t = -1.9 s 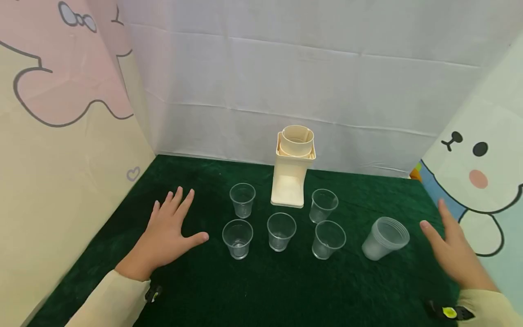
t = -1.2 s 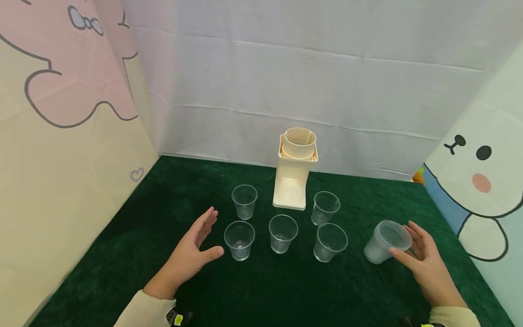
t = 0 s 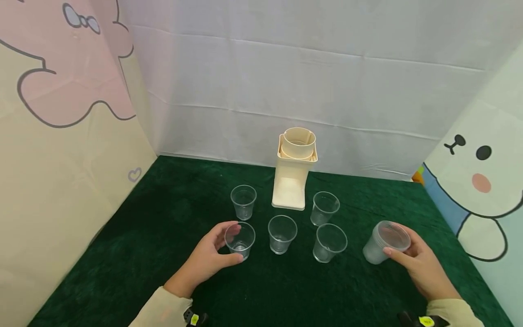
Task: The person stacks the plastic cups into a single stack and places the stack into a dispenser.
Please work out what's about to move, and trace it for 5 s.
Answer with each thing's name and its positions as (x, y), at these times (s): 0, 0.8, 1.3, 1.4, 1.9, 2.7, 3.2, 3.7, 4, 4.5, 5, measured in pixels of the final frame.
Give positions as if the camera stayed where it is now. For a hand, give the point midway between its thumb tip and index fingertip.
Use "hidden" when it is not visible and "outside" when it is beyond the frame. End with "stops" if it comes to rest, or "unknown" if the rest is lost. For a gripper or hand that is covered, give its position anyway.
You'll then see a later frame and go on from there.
clear plastic cup: (239, 241) (239, 236) (251, 237) (257, 240) (300, 242) (358, 228) (388, 230) (409, 222) (415, 224) (418, 223) (412, 222)
left hand: (239, 238) (238, 229) (251, 231) (257, 234) (300, 237) (359, 223) (389, 225) (410, 217) (415, 218) (419, 217) (415, 216)

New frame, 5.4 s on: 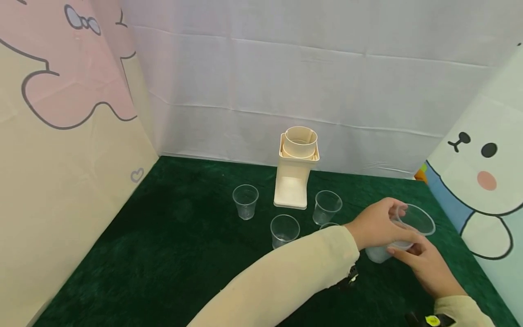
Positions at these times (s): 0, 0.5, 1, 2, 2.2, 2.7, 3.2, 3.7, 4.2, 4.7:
clear plastic cup: (409, 224) (402, 230) (397, 236) stops
left hand: (412, 222) (403, 226) (396, 226) (390, 229) (385, 231) (340, 239) (289, 231) (242, 217) (223, 200) (228, 192)

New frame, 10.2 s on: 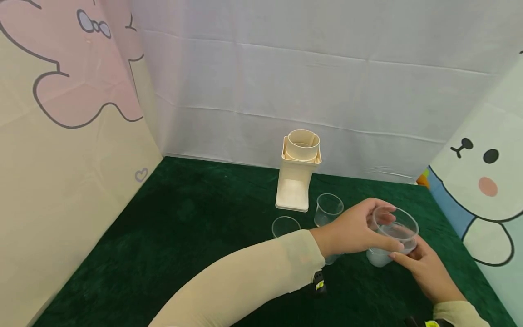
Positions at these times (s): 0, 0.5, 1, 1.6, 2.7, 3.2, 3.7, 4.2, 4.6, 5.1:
clear plastic cup: (392, 231) (398, 226) (408, 218) (412, 220) (406, 227) (399, 239) stops
left hand: (397, 225) (403, 220) (414, 213) (417, 215) (408, 224) (405, 223) (395, 214) (362, 200) (326, 208) (281, 212)

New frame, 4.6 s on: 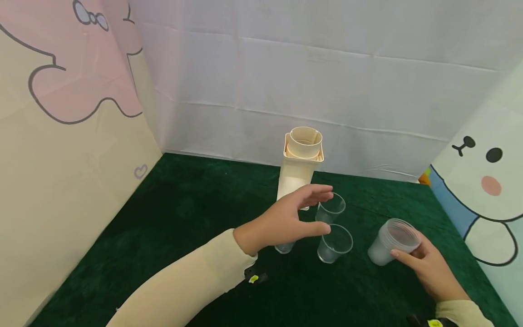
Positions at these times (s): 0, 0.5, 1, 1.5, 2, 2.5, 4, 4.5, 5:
clear plastic cup: (284, 246) (284, 246) (284, 246) (284, 246) (290, 232) (289, 232) (307, 240) (315, 238) (332, 220)
left hand: (329, 208) (283, 211) (278, 222) (280, 227) (286, 229) (286, 228) (302, 233) (308, 228) (322, 213)

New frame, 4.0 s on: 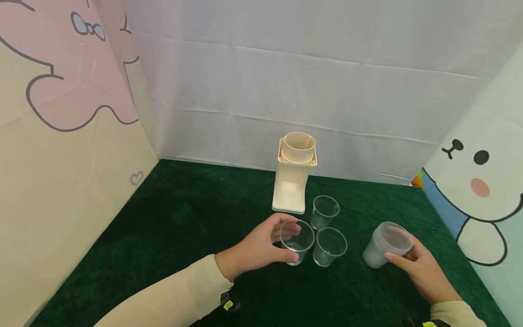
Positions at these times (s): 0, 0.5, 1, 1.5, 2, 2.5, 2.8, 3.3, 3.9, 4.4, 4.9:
clear plastic cup: (297, 241) (303, 238) (316, 221) (331, 203) (359, 199) (378, 204) (391, 208) (407, 222) (409, 225) (404, 227) (402, 234)
left hand: (296, 236) (302, 232) (316, 216) (331, 197) (360, 192) (380, 197) (393, 204) (408, 216) (411, 220) (406, 223) (404, 228)

